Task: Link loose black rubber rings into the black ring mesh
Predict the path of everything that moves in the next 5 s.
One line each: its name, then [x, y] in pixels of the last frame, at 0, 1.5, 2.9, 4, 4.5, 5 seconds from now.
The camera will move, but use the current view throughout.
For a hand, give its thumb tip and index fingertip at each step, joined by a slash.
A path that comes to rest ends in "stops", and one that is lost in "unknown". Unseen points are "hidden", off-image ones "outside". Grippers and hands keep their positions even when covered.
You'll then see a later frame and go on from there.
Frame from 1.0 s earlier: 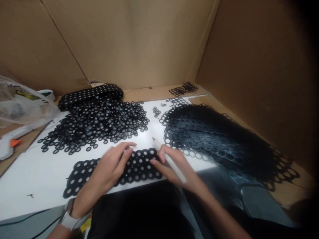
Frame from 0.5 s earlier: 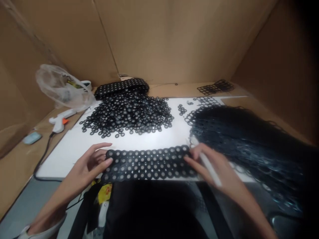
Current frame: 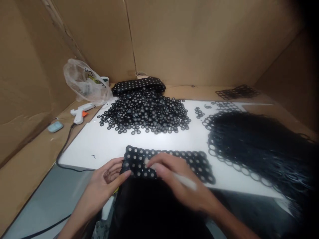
black rubber ring mesh strip: [167, 165] [164, 163] [166, 163] [162, 163] [160, 164] [157, 163]
white pen-shaped tool: [173, 175] [143, 167] [160, 170] [164, 172] [165, 174] [173, 174]
left hand: [129, 170]/[127, 159] [128, 152]/[125, 153] [127, 155]/[123, 155] [123, 157]/[118, 155] [139, 164]/[129, 173] [139, 165]/[129, 180]
right hand: [159, 164]/[151, 169] [139, 164]/[137, 163] [151, 167]/[148, 164] [157, 168]/[151, 167] [155, 168]/[150, 166] [166, 169]/[163, 170]

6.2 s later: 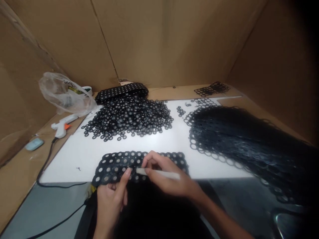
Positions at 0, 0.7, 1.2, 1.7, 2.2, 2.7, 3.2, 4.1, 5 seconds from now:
black rubber ring mesh strip: [140, 166] [135, 170] [134, 169] [132, 169] [130, 171] [131, 169] [129, 174] stops
white pen-shaped tool: [158, 173] [161, 176] [163, 174] [171, 174] [166, 175] [164, 176] [169, 173] [177, 173] [175, 174]
right hand: [147, 171]/[143, 169] [151, 173]/[149, 175] [152, 171]/[150, 173] [156, 170]/[153, 173] [156, 172]/[151, 174] [154, 173]/[149, 175] [158, 171]/[152, 173] [165, 170]/[157, 170] [162, 169]/[156, 171]

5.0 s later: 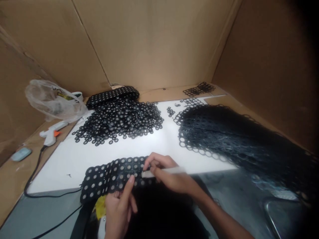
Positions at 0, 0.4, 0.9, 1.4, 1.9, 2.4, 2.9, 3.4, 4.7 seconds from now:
black rubber ring mesh strip: [120, 174] [120, 175] [120, 173] [120, 176] [122, 177] [121, 178] [121, 179] [120, 180] [119, 182]
white pen-shaped tool: [163, 172] [163, 172] [166, 172] [171, 173] [167, 178] [176, 175] [172, 181] [178, 175] [173, 184]
left hand: [133, 177]/[133, 208] [133, 177]/[131, 207] [133, 177]/[134, 206] [143, 176]/[142, 199] [143, 179]/[140, 207] [142, 179]/[144, 192] [146, 179]/[142, 211] [143, 181]/[145, 193] [149, 181]/[143, 213]
right hand: [152, 168]/[146, 171] [151, 167]/[145, 169] [153, 170]/[146, 170] [160, 169]/[151, 167] [155, 173]/[146, 165] [164, 171]/[154, 163] [158, 175]/[148, 165] [165, 170]/[155, 162] [160, 177]/[148, 168]

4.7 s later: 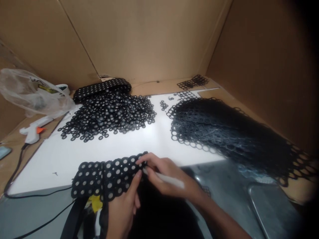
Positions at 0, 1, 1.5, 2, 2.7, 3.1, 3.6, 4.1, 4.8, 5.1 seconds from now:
black rubber ring mesh strip: [108, 178] [105, 180] [106, 180] [106, 181] [112, 177] [138, 158] [141, 158] [140, 158] [143, 159] [143, 158]
white pen-shaped tool: [163, 177] [172, 168] [173, 173] [173, 181] [178, 166] [197, 153] [204, 151] [143, 169] [129, 174] [128, 173]
right hand: [150, 170]/[138, 163] [158, 161]/[148, 159] [157, 165]/[147, 162] [154, 171]/[142, 166] [155, 158]/[164, 164] [172, 144]/[186, 148] [178, 138]/[188, 142] [126, 157]/[118, 159] [119, 176]/[118, 177] [120, 175]/[118, 176]

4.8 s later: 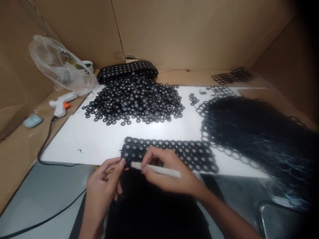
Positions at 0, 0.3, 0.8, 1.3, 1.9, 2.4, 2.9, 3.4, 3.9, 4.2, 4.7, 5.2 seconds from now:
black rubber ring mesh strip: [168, 155] [168, 154] [167, 155] [167, 153] [167, 155] [166, 155] [167, 155] [165, 154] [164, 155] [162, 155] stops
white pen-shaped tool: [156, 169] [154, 168] [153, 168] [164, 167] [164, 169] [169, 170] [169, 168] [167, 169] [178, 168] [175, 169] [174, 170] [182, 171]
left hand: [125, 162]/[121, 160] [125, 160]/[121, 160] [125, 160]/[119, 160] [123, 161]/[121, 159] [130, 161]/[127, 163] [131, 160]/[125, 162] [138, 162]/[132, 164] [137, 163]/[129, 171] [136, 162]/[133, 169] [144, 165]/[136, 177] [142, 165]/[129, 193] [151, 167]/[146, 172]
right hand: [145, 169]/[143, 170] [145, 168]/[144, 169] [143, 168]/[142, 168] [151, 165]/[148, 168] [151, 166]/[148, 169] [153, 166]/[151, 168] [156, 165]/[154, 168] [155, 167]/[153, 169] [164, 168]/[163, 170] [162, 168]/[160, 171] [162, 169]/[159, 172] [167, 168]/[164, 171]

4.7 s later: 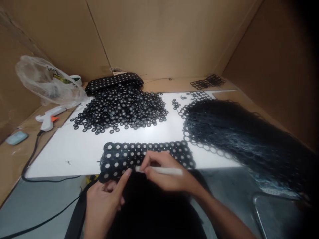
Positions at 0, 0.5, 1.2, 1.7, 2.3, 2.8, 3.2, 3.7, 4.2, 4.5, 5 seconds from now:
black rubber ring mesh strip: [148, 158] [148, 158] [145, 159] [143, 158] [144, 160] [146, 159] [145, 158] [139, 162] [139, 163] [137, 164] [137, 165]
white pen-shaped tool: [159, 170] [165, 169] [171, 169] [167, 173] [178, 170] [180, 171] [173, 174] [182, 172] [180, 173] [180, 174] [185, 174]
left hand: [131, 169]/[119, 198] [139, 171]/[136, 176] [138, 169]/[138, 173] [143, 178]/[138, 177] [148, 169]/[144, 174] [148, 171]/[142, 176] [147, 171]/[142, 178] [146, 171]/[143, 183] [151, 174]/[143, 193] [147, 173]/[141, 192] [154, 174]/[145, 196]
right hand: [148, 170]/[145, 173] [153, 169]/[150, 171] [159, 168]/[158, 171] [156, 170]/[151, 171] [164, 168]/[162, 169] [163, 168]/[160, 170] [160, 169]/[153, 171] [166, 171]/[164, 172] [164, 173]/[160, 174] [165, 173]/[158, 173] [169, 173]/[161, 172]

